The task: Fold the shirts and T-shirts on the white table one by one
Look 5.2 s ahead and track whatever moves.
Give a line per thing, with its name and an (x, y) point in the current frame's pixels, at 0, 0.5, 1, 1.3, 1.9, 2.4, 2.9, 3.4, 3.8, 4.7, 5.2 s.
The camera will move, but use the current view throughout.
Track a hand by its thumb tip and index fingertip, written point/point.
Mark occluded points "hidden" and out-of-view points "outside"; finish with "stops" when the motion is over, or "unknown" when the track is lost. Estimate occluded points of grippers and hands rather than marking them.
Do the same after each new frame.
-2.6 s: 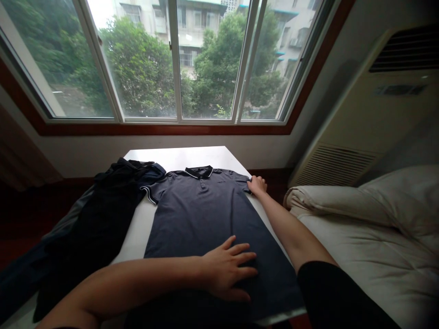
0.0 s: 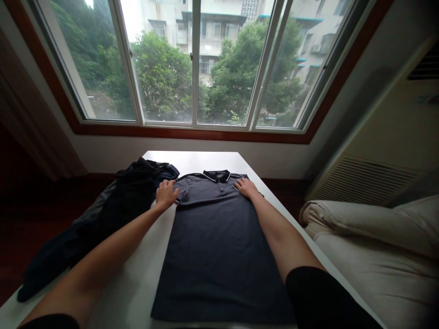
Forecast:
left hand: (179, 189)/(177, 185) (170, 187)/(169, 181) (177, 183)/(173, 179) (174, 179)/(176, 178) (197, 193)/(201, 182) (206, 195)/(201, 188) (207, 194)/(203, 186) (205, 192)/(202, 185) (225, 215)/(225, 205) (293, 304)/(292, 295) (272, 298)/(274, 291)
right hand: (235, 183)/(237, 180) (185, 226)/(180, 212) (184, 205)/(181, 197) (185, 191)/(187, 183) (208, 187)/(207, 185) (236, 193)/(240, 186) (234, 192)/(239, 185) (234, 185)/(236, 181) (244, 193)/(244, 187) (244, 182)/(247, 179) (240, 172)/(242, 171)

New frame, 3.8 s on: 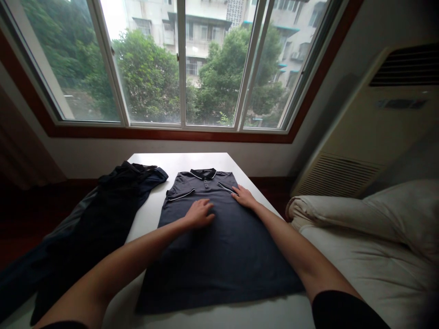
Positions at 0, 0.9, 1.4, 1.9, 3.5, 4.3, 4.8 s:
dark gray polo shirt with white trim: (211, 226) (210, 225) (206, 227) (192, 230) (203, 229) (205, 228) (215, 226)
left hand: (214, 217)/(215, 207) (281, 302)/(280, 293) (260, 300)/(262, 292) (208, 312)/(214, 302) (254, 305)/(260, 280) (186, 185)/(185, 179) (190, 178)/(188, 176)
right hand: (232, 194)/(233, 187) (233, 182)/(235, 180) (229, 172)/(230, 172) (213, 169)/(213, 169) (210, 184)/(209, 180) (154, 312)/(168, 292) (208, 298)/(195, 297)

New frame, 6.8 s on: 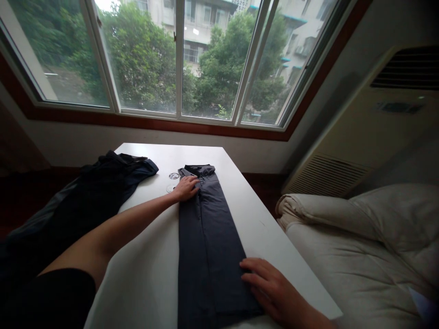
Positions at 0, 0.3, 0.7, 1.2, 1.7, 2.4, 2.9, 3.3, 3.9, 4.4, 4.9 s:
dark gray polo shirt with white trim: (206, 223) (206, 229) (204, 246) (205, 250) (203, 237) (202, 247) outside (209, 246) (207, 232) (206, 232) (209, 219)
left hand: (198, 188)/(200, 181) (199, 226)/(207, 211) outside/(208, 328) outside (190, 252)/(192, 245) (196, 275)/(187, 270) outside (178, 198)/(178, 198) (179, 208)/(182, 204) (209, 262)/(210, 233) (207, 274)/(221, 255)
right hand: (254, 289)/(240, 280) outside/(240, 297) outside (260, 312)/(252, 308) (253, 296)/(252, 277) (261, 298)/(252, 286) outside (236, 193)/(234, 190) (224, 196)/(220, 196) (201, 213)/(201, 202) (209, 200)/(210, 192)

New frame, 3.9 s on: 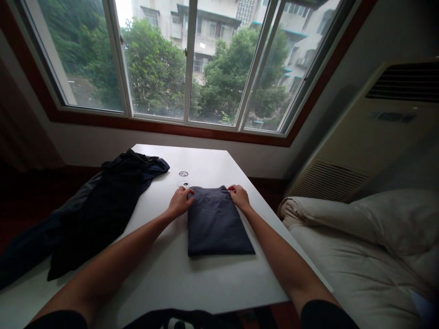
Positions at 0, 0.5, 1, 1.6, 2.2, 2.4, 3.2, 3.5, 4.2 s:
dark gray polo shirt with white trim: (216, 220) (215, 220) (218, 209) (223, 210) (227, 187) (231, 181) (233, 178) (231, 175) (228, 172)
left hand: (193, 198)/(195, 195) (220, 240)/(220, 219) (219, 249)/(230, 235) (208, 217)/(212, 219) (212, 227)/(216, 229) stops
right hand: (231, 191)/(227, 191) (211, 205)/(210, 196) (217, 194)/(218, 188) (214, 229)/(215, 212) (221, 196)/(223, 187) (226, 191)/(227, 184) (224, 193)/(229, 187) (222, 188)/(227, 183) (222, 186)/(225, 182)

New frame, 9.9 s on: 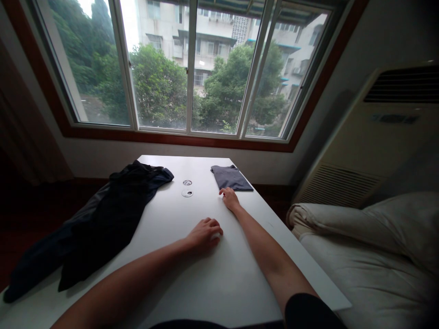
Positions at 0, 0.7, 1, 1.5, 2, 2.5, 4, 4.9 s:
left hand: (218, 241)/(223, 237) (218, 241)/(223, 237) (218, 241)/(223, 237) (218, 241)/(223, 237) (218, 241)/(223, 237) (218, 241)/(223, 237) (218, 240)/(223, 237) (144, 177)/(144, 175)

